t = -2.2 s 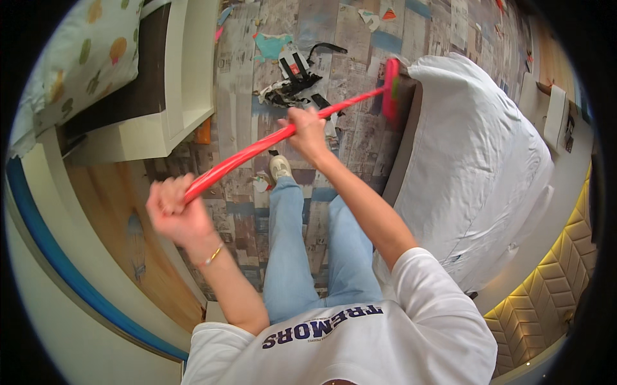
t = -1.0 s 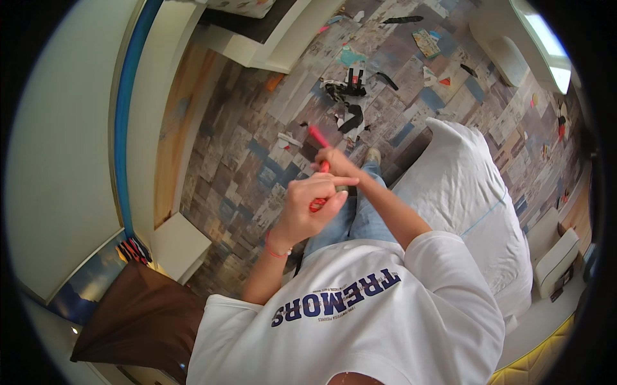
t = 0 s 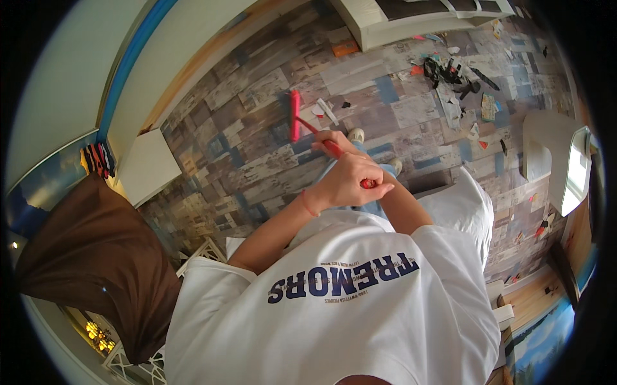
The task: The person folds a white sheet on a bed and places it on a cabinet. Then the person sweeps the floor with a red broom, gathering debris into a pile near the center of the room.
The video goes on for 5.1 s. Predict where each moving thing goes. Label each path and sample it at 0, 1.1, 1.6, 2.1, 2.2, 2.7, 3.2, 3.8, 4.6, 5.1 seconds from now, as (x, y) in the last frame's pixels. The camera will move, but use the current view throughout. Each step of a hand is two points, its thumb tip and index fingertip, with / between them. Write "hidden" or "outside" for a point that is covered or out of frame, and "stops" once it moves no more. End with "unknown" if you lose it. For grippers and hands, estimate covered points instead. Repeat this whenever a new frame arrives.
red broom: (330, 146) (309, 112) (333, 60) (337, 131) (335, 148) (412, 98) (492, 42) (497, 64) (517, 72) (498, 23)
left hand: (389, 192)/(370, 190) (340, 169)/(315, 171) (376, 98)/(357, 103) (393, 238)/(362, 224) (403, 230)/(377, 217) (480, 107)/(471, 126) (541, 52)/(538, 71) (557, 115)/(536, 78) (542, 100)/(532, 83) unknown
right hand: (315, 149)/(319, 146) (320, 116)/(324, 115) (326, 57)/(330, 57) (336, 140)/(341, 136) (332, 161)/(336, 155) (398, 113)/(391, 110) (468, 54)/(466, 51) (460, 79)/(469, 86) (490, 77)/(498, 83) (472, 32)/(470, 41)

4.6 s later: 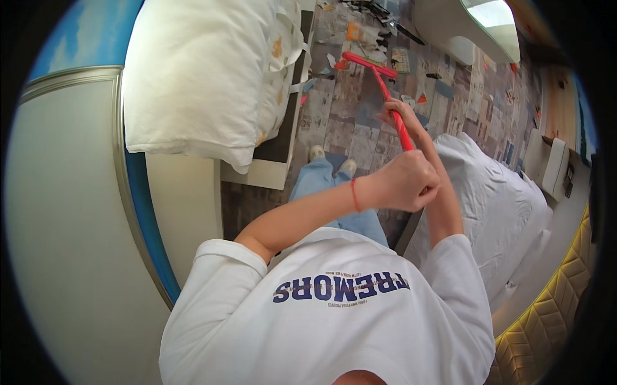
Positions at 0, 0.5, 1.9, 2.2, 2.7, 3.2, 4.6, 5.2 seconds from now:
red broom: (396, 117) (342, 104) (417, 44) (431, 48) (439, 53) (430, 58) (425, 16) outside
left hand: (436, 189)/(418, 191) (434, 68)/(411, 77) (501, 49)/(493, 51) (515, 68)/(508, 68) (521, 79)/(516, 79) (518, 86)/(513, 88) (493, 46)/(487, 45) (483, 34)/(479, 33)
right hand: (381, 120)/(390, 118) (333, 107)/(341, 118) (392, 54)/(396, 65) (410, 56)/(413, 67) (418, 58)/(420, 70) (405, 66)/(408, 79) (404, 18)/(403, 26) outside/(401, 2)

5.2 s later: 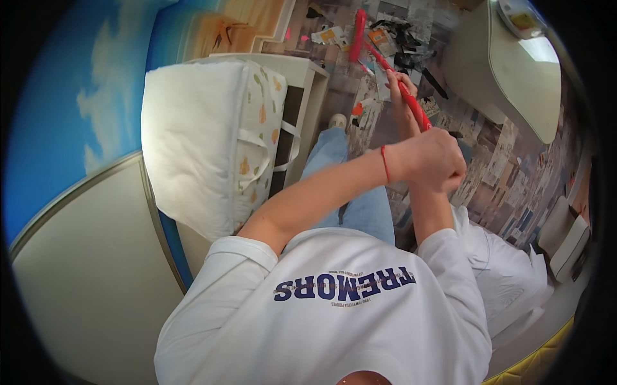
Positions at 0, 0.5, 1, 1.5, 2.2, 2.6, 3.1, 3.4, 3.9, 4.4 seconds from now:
red broom: (403, 91) (393, 172) (331, 75) (391, 179) (441, 144) (438, 225) (467, 143) (422, 48) (406, 27) (474, 96)
left hand: (452, 178)/(446, 176) (392, 228)/(382, 217) (310, 103)/(316, 110) (360, 188)/(348, 175) (451, 206)/(446, 205) (443, 275)/(439, 271) (488, 155)/(478, 152) (449, 31)/(435, 34) outside (502, 93)/(492, 92)
right hand: (390, 72)/(391, 81) (390, 174)/(386, 178) (323, 69)/(328, 75) (376, 162)/(383, 173) (409, 112)/(414, 120) (412, 189)/(415, 202) (446, 128)/(449, 135) (395, 55)/(401, 55) (377, 56)/(383, 57) (444, 96)/(450, 101)

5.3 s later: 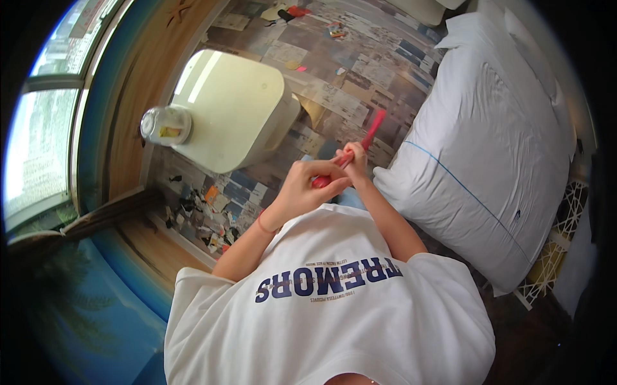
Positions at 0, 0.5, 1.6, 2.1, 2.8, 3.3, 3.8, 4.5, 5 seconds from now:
red broom: (345, 159) (359, 91) (332, 12) outside outside outside outside outside outside
left hand: (342, 182)/(342, 183) (347, 63)/(343, 72) outside outside outside outside outside outside outside
right hand: (338, 153)/(345, 155) (352, 102)/(358, 106) (336, 35)/(341, 30) outside outside outside outside outside outside

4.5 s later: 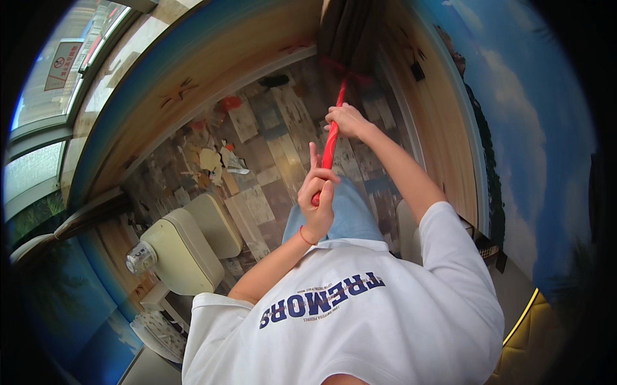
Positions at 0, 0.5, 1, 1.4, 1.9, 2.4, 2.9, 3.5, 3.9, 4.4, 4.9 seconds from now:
red broom: (333, 133) (349, 114) (287, 133) (344, 118) (226, 139) (208, 171) (154, 182) (166, 144) (119, 168) (145, 196) (134, 205)
left hand: (328, 179)/(331, 193) (348, 135)/(353, 144) (301, 178)/(295, 192) (330, 135)/(324, 143) (226, 151)/(223, 159) (170, 182)/(175, 193) (137, 195)/(136, 207) (130, 159)/(136, 162) (99, 163)/(99, 173) (113, 182)/(117, 191) (114, 208)/(117, 213)
right hand: (327, 130)/(333, 126) (340, 109)/(346, 109) (277, 137)/(285, 137) (343, 116)/(350, 118) (229, 139)/(236, 139) (231, 172)/(240, 167) (175, 178)/(179, 170) (196, 145)/(199, 139) (139, 172)/(140, 165) (170, 190)/(174, 188) (155, 198)/(154, 198)

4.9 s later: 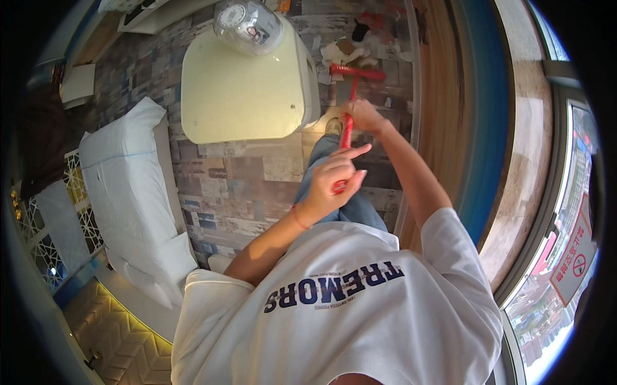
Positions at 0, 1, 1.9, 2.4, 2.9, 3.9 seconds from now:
red broom: (348, 125) (347, 36) (386, 9) (391, 5) outside outside
left hand: (361, 172)/(344, 183) (375, 32)/(355, 39) outside outside unknown
right hand: (342, 122)/(344, 117) (346, 54)/(349, 50) (367, 29)/(374, 34) (381, 30)/(384, 35) outside outside

